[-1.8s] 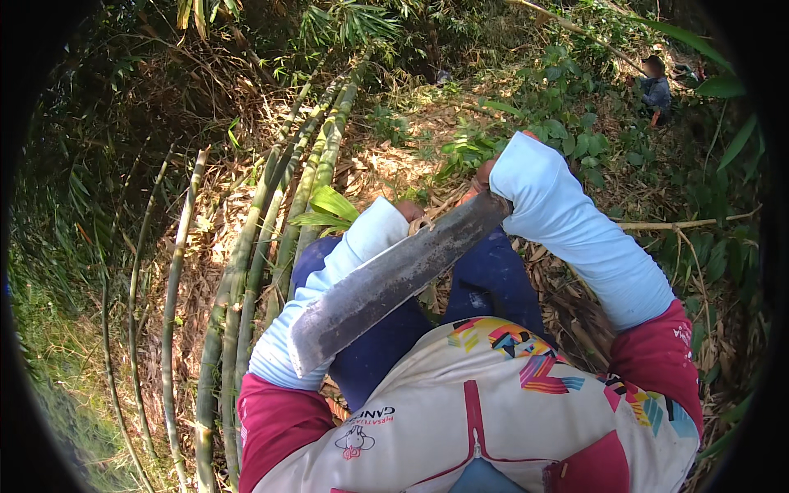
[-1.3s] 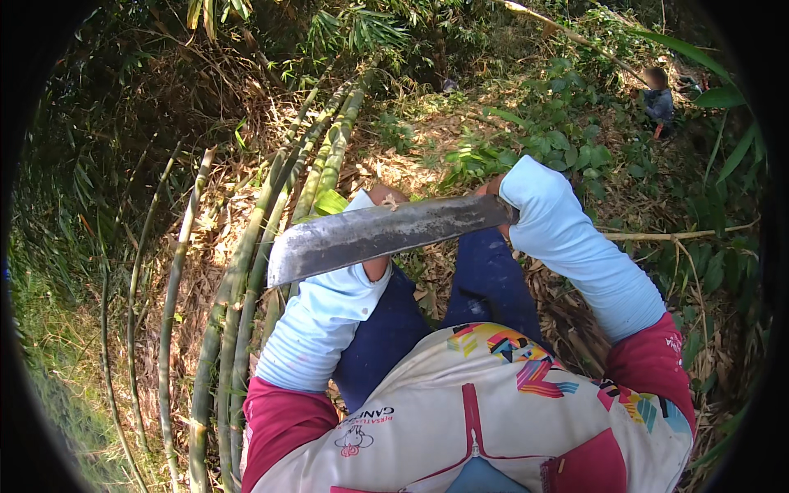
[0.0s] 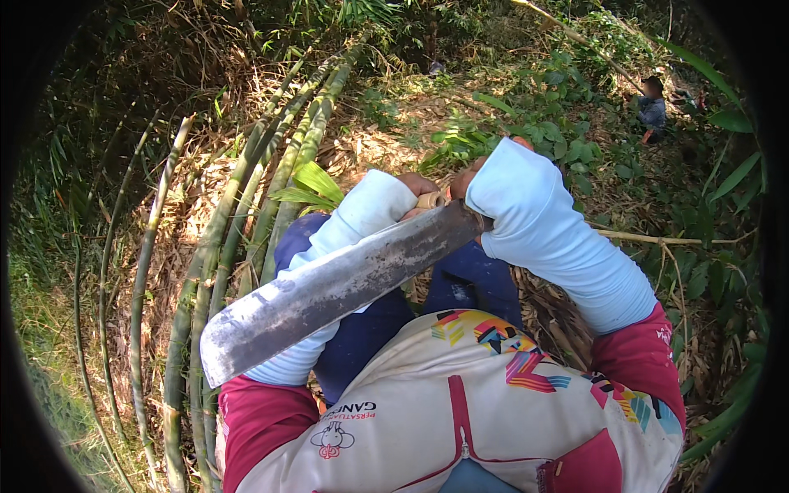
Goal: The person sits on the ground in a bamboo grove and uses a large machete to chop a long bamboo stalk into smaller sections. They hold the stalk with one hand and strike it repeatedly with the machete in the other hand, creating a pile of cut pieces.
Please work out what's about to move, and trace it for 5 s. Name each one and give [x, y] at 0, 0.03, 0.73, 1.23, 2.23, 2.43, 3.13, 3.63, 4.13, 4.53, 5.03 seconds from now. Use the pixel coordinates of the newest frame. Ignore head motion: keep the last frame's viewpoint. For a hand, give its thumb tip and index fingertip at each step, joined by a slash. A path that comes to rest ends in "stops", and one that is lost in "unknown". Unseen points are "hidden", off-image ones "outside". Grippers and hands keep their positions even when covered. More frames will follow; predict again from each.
machete with orange handle: [376, 266] [376, 266] [390, 230] [403, 217] [389, 251] [387, 250] [421, 238] [399, 252] [402, 260] [533, 97] [442, 200]
short hollow bamboo piece: [428, 201] [428, 201] hidden hidden [447, 201] [444, 195] [437, 187] [451, 201] [449, 207] [425, 231] [349, 129]
left hand: [430, 209]/[442, 215] [430, 212]/[442, 216] [438, 215]/[440, 189] [447, 222]/[449, 196] [437, 232]/[442, 200] [431, 227]/[435, 197] [433, 195]/[445, 177] [431, 227]/[436, 204] [448, 237]/[442, 219] [435, 244]/[431, 222] [357, 133]/[351, 122]
right hand: [487, 217]/[470, 197] [487, 218]/[470, 197] [491, 208]/[491, 198] [495, 217]/[501, 206] [484, 225]/[485, 210] [487, 218]/[472, 192] [499, 232]/[505, 214] [489, 228]/[491, 207] [486, 216]/[482, 198] [529, 166]/[543, 160] [461, 258]/[475, 243]

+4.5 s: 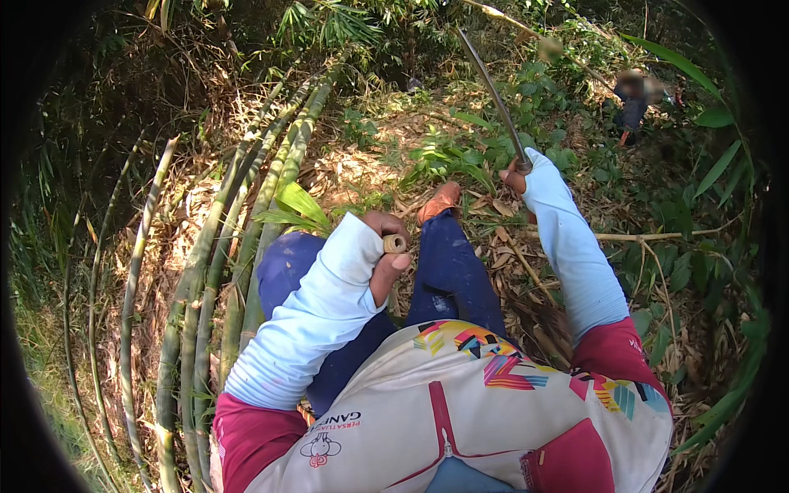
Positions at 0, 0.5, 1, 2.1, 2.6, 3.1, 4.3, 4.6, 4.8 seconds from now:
machete with orange handle: [499, 107] [415, 215] [439, 249] [453, 230] [456, 239] [467, 222] [332, 283] [327, 279] [327, 278]
short hollow bamboo piece: [393, 244] [317, 151] [341, 142] [651, 391] [506, 336] [473, 194] [371, 218] stops
left hand: [404, 256]/[399, 236] [323, 155]/[319, 144] [349, 147]/[343, 145] [591, 394]/[614, 340] [571, 441]/[612, 386] [495, 208]/[471, 194] [382, 236]/[376, 216] [383, 251]/[380, 223] [384, 253]/[378, 227]
right hand: [498, 175]/[512, 168] [437, 269]/[450, 254] [436, 286]/[442, 278] [438, 273]/[441, 274] [446, 272]/[450, 267] [454, 259]/[458, 251] [442, 257]/[432, 230] [439, 250]/[425, 226] [439, 247]/[425, 228]

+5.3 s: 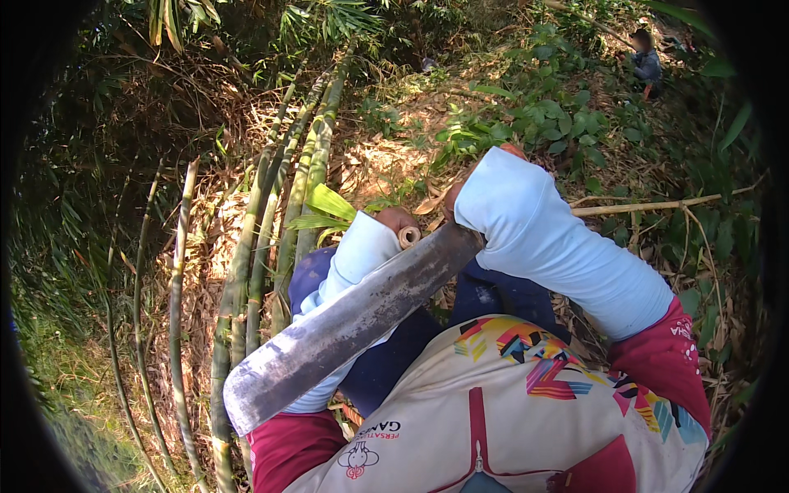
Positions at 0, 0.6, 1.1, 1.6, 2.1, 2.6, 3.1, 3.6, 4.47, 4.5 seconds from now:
machete with orange handle: [376, 302] [411, 270] [358, 286] [340, 288] [353, 309] [379, 297] [404, 266] [365, 296] [418, 233] [413, 236]
short hollow bamboo piece: [408, 237] [388, 209] [381, 212] [390, 224] [395, 238] [409, 233] [389, 241] [405, 239] [377, 227] [369, 226]
left hand: [413, 248]/[413, 240] [409, 217]/[401, 209] [375, 220]/[394, 211] [392, 229]/[403, 232] [397, 250]/[402, 246] [418, 250]/[418, 251] [391, 245]/[390, 239] [408, 259]/[410, 238] [388, 232]/[388, 238] [381, 230]/[384, 236]
right hand: [478, 230]/[461, 217] [511, 232]/[513, 220] [469, 240]/[468, 225] [455, 248]/[440, 224] [466, 243]/[447, 230] [482, 223]/[464, 209] [495, 229]/[495, 219] [466, 242]/[455, 231] [502, 183]/[483, 158] [505, 187]/[484, 161]

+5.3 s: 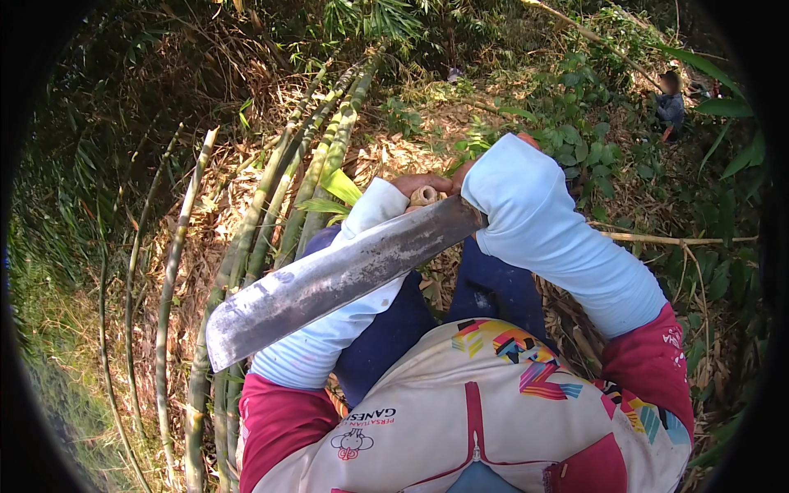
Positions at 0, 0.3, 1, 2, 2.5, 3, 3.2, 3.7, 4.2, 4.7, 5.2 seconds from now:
machete with orange handle: [376, 259] [368, 262] [364, 265] [489, 98] [512, 113] [363, 260] [363, 264] [366, 277] [551, 97] [393, 272] [373, 296]
short hollow bamboo piece: [423, 197] [421, 196] [426, 203] [440, 261] [415, 197] [416, 212] [417, 216] [420, 224] [446, 309] [421, 235] [418, 246]
left hand: [436, 202]/[447, 177] [423, 212]/[429, 200] [430, 217]/[434, 216] [456, 246]/[451, 243] [421, 208]/[419, 203] [420, 232]/[415, 212] [404, 237]/[408, 220] [435, 246]/[426, 230] [456, 313]/[451, 307] [431, 253]/[426, 241] [427, 265]/[423, 252]
right hand: [476, 211]/[476, 200] [467, 215]/[468, 207] [474, 227]/[456, 205] [538, 133]/[545, 138] [524, 190]/[537, 182] [467, 245]/[468, 229] [468, 248]/[460, 221] [470, 249]/[458, 232] [563, 142]/[568, 141] [490, 256]/[495, 237] [483, 267]/[473, 255]

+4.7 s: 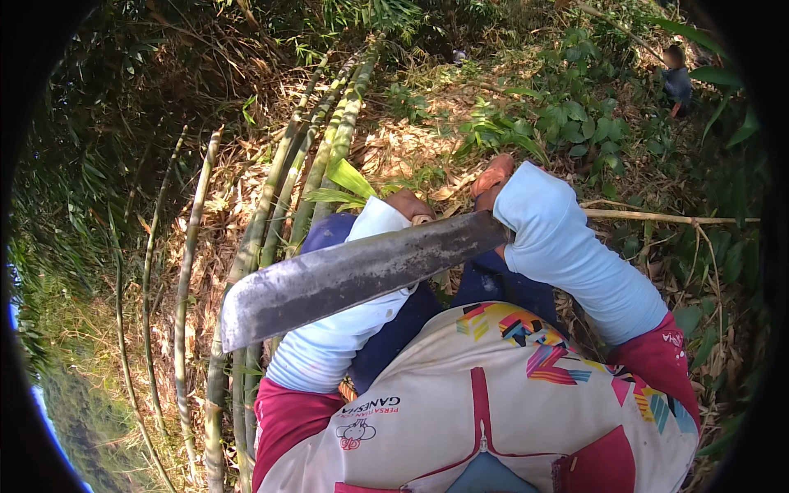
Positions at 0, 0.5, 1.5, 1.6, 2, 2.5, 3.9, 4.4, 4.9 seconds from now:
machete with orange handle: [394, 259] [375, 283] [380, 289] [380, 289] [382, 284] [378, 289] [376, 236] [369, 229] [357, 217]
short hollow bamboo piece: [420, 221] [419, 231] [424, 235] [423, 234] [425, 236] [427, 235] [407, 187] [402, 191] [370, 184]
left hand: [432, 238]/[426, 226] [428, 250]/[424, 237] [429, 258]/[425, 244] [427, 253]/[424, 240] [426, 248]/[424, 233] [424, 250]/[422, 234] [413, 184]/[422, 180] [411, 202]/[424, 183] [362, 215]/[379, 204]
right hand: [493, 239]/[497, 219] [486, 250]/[474, 238] [487, 258]/[477, 244] [484, 259]/[477, 245] [487, 251]/[480, 241] [485, 258]/[478, 247] [475, 219]/[477, 202] [470, 219]/[469, 209] [456, 220]/[452, 203]

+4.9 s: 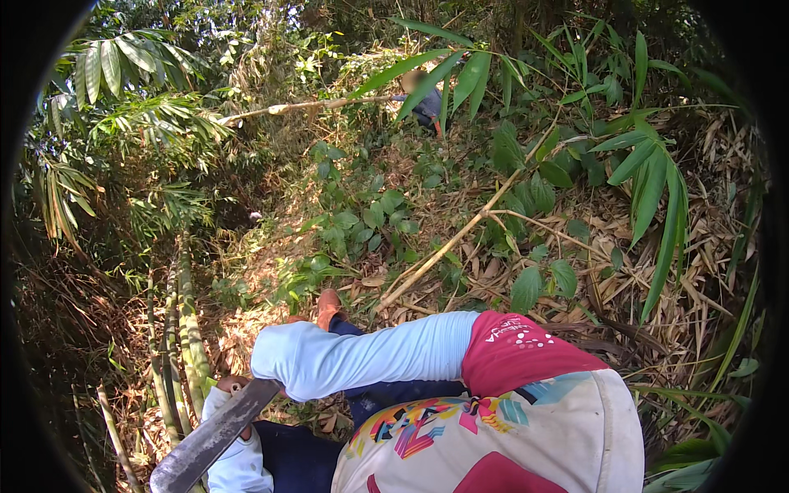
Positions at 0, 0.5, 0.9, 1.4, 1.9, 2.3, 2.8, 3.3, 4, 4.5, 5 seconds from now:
machete with orange handle: [228, 424] [246, 377] [297, 363] [307, 378] [310, 370] [311, 362] [309, 374] [314, 369] [260, 295] [273, 457] [264, 456]
short hollow bamboo piece: [235, 389] [216, 390] [193, 390] [241, 429] [259, 412] [252, 415] [257, 423] [254, 439] [220, 380] [237, 393] [240, 407]
left hand: [246, 417]/[253, 401] [188, 375]/[193, 373] [190, 392]/[202, 412] [251, 439]/[241, 427] [264, 421]/[255, 420] [253, 423]/[245, 420] [261, 435]/[253, 425] [261, 444]/[252, 432] [217, 386]/[237, 377] [234, 401]/[245, 389] [243, 418]/[253, 406]
right hand: [290, 387]/[278, 379] [299, 380]/[297, 365] [345, 387]/[349, 373] [357, 403]/[355, 388] [362, 405]/[370, 388] [352, 405]/[355, 387] [354, 410]/[356, 395] [356, 409]/[357, 394] [309, 352]/[306, 333] [317, 381]/[296, 376] [302, 379]/[274, 375]

